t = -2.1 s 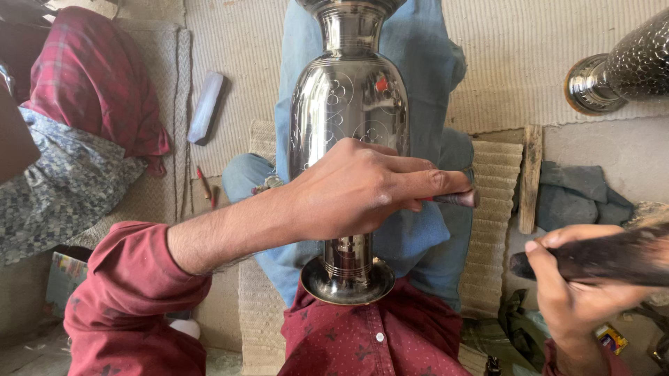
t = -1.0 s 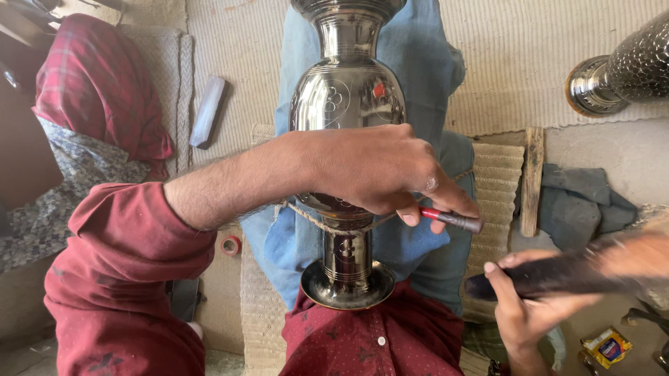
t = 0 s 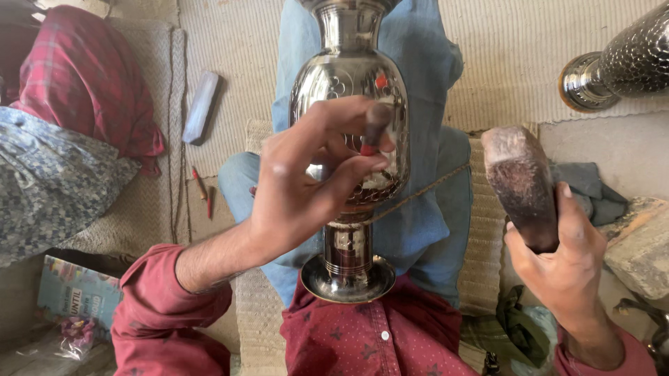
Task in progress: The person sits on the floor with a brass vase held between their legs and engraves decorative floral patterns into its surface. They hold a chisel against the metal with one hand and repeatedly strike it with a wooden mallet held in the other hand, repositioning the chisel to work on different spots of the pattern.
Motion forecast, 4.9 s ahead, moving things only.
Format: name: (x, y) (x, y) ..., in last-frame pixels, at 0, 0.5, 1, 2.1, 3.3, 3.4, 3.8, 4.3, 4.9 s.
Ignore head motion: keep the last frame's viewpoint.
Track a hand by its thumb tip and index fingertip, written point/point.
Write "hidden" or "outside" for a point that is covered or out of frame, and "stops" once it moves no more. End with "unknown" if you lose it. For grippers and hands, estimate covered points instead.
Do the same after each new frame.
metal chisel with red band: (371, 141) (407, 180) (424, 183) (413, 188) (358, 166) (359, 176) (415, 172) (442, 201) (439, 216)
dark wooden mallet: (523, 188) (525, 192) (614, 193) (620, 181) (541, 154) (638, 133) (550, 160) (523, 209) (578, 275)
left hand: (382, 161)/(382, 109) (391, 186)/(415, 160) (401, 194)/(442, 163) (394, 192)/(418, 167) (370, 174)/(349, 147) (371, 179)/(351, 160) (391, 180)/(412, 156) (407, 190)/(475, 181) (418, 223)/(493, 229)
right hand: (512, 225)/(564, 189) (512, 223)/(567, 191) (563, 223)/(586, 213) (567, 225)/(585, 206) (577, 196)/(560, 162) (588, 199)/(576, 158) (578, 223)/(607, 152) (526, 229)/(548, 223) (501, 246)/(608, 251)

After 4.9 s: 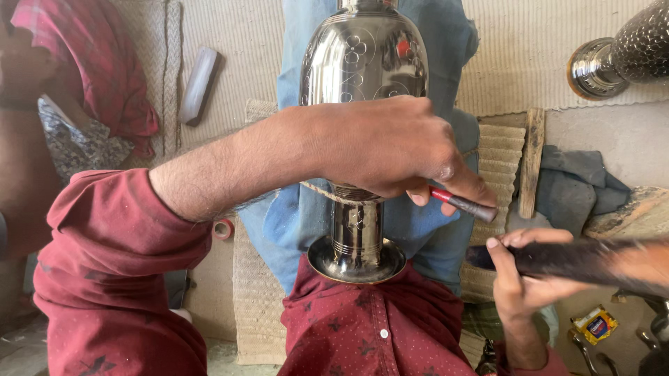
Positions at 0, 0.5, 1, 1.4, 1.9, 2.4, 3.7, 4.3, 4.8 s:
metal chisel with red band: (450, 198) (452, 196) (448, 178) (428, 150) (454, 193) (454, 176) hidden hidden (418, 154)
dark wooden mallet: (580, 262) (587, 250) (603, 228) (567, 185) (580, 249) (596, 204) (502, 179) (501, 150) (524, 153)
left hand: (427, 206)/(506, 211) (419, 186)/(503, 185) (413, 184)/(463, 154) (423, 174)/(453, 120) (432, 206)/(515, 201) (432, 184)/(505, 156) (365, 186)/(364, 149) (370, 176)/(343, 151) (398, 164)/(425, 126)
right hand: (503, 234)/(611, 239) (504, 222)/(563, 216) (537, 212)/(616, 197) (516, 218)/(572, 186) (501, 230)/(620, 233) (519, 218)/(607, 190) (606, 206)/(572, 163) (623, 197)/(577, 133) (606, 204)/(599, 127)

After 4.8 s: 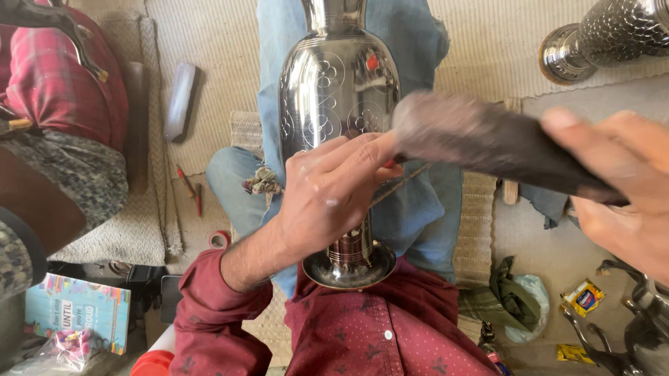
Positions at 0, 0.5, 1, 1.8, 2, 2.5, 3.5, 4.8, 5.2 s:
metal chisel with red band: (399, 158) (406, 137) (431, 192) (422, 223) (436, 196) (430, 204) (434, 200) (378, 147) (387, 158)
dark wooden mallet: (502, 144) (521, 155) (553, 251) (522, 289) (512, 253) (568, 291) (511, 230) (630, 120) (611, 100)
left hand: (382, 167)/(403, 132) (405, 162)/(424, 112) (408, 207)/(483, 192) (399, 227)/(454, 249) (417, 202)/(471, 204) (409, 224)/(486, 234) (410, 211)/(481, 208) (378, 162)/(387, 121) (367, 176)/(389, 133)
right hand: (581, 187)/(568, 116) (517, 233)/(561, 139) (468, 258)/(538, 239) (468, 245)/(502, 248) (466, 244)/(536, 248) (494, 246)/(596, 271) (487, 237)/(567, 235) (576, 160)/(590, 160) (580, 166)/(593, 136)

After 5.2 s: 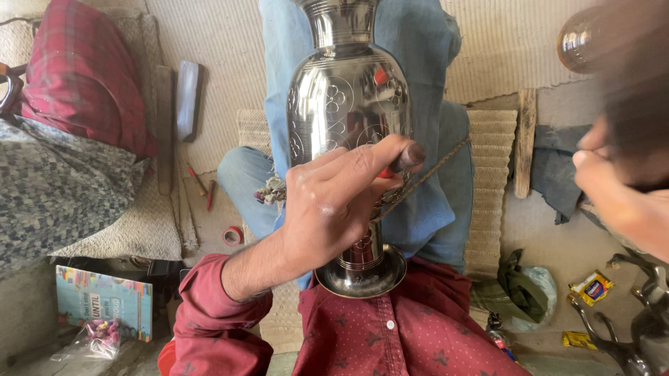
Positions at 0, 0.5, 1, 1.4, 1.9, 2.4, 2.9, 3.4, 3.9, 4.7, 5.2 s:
metal chisel with red band: (397, 165) (366, 176) (372, 157) (377, 141) (418, 164) (436, 200) (439, 203) (437, 202) (436, 188) (370, 156) (408, 162)
dark wooden mallet: (632, 94) (572, 71) (480, 174) (636, 169) (596, 243) (518, 214) (529, 235) (579, 279) (586, 207) (500, 75) (538, 143)
left hand: (376, 181)/(399, 142) (369, 179)/(366, 163) (365, 198)/(351, 178) (385, 163)/(383, 108) (407, 187)/(453, 131) (413, 217)/(491, 190) (423, 213)/(501, 211) (412, 214)/(493, 196) (413, 197)/(482, 174) (378, 167)/(361, 126) (394, 176)/(423, 126)
right hand: (595, 162)/(611, 133) (582, 184)/(537, 122) (589, 198)/(539, 141) (559, 257)/(564, 192) (511, 229)/(550, 229) (502, 238)/(596, 224) (481, 246)/(545, 248) (519, 245)/(640, 270) (509, 223)/(562, 203) (571, 148)/(566, 97) (570, 189)/(606, 127)

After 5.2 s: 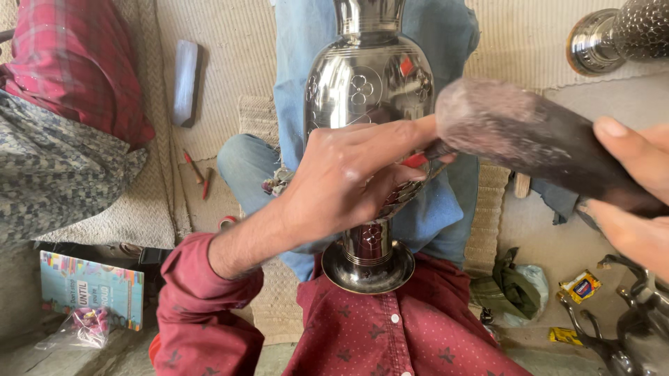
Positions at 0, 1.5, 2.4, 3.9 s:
metal chisel with red band: (422, 158) (452, 167) (453, 169) (441, 155)
dark wooden mallet: (544, 144) (618, 232) (577, 161) (610, 132)
left hand: (406, 171)/(442, 122) (433, 190)/(497, 138) (437, 186)/(500, 135) (426, 175)/(452, 128)
right hand: (572, 191)/(612, 131) (561, 215)/(593, 208) (595, 203)/(608, 206) (606, 191)/(618, 190)

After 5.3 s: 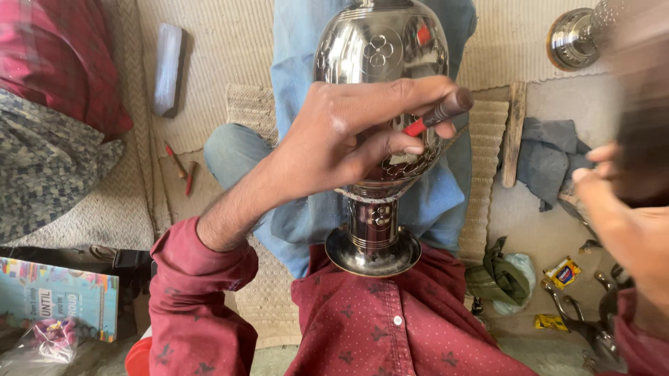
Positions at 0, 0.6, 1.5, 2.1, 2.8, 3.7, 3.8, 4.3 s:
metal chisel with red band: (426, 121) (393, 114) (396, 121) (398, 125) (429, 138) (459, 189) (453, 199) (466, 187)
dark wooden mallet: (638, 115) (626, 55) (421, 98) (532, 65) (569, 110) (605, 233) (596, 254) (547, 240)
left hand: (420, 149)/(443, 81) (400, 131)/(401, 73) (368, 159)/(316, 150) (397, 138)/(387, 103) (415, 152)/(441, 116) (420, 185)/(498, 180) (425, 198)/(499, 206) (432, 195)/(512, 197)
right hand: (583, 184)/(609, 174) (617, 117)/(630, 111) (555, 89)/(569, 86) (557, 98)/(574, 98) (612, 161)/(627, 167) (545, 213)/(574, 214) (533, 215)/(574, 220) (495, 202)/(529, 208)

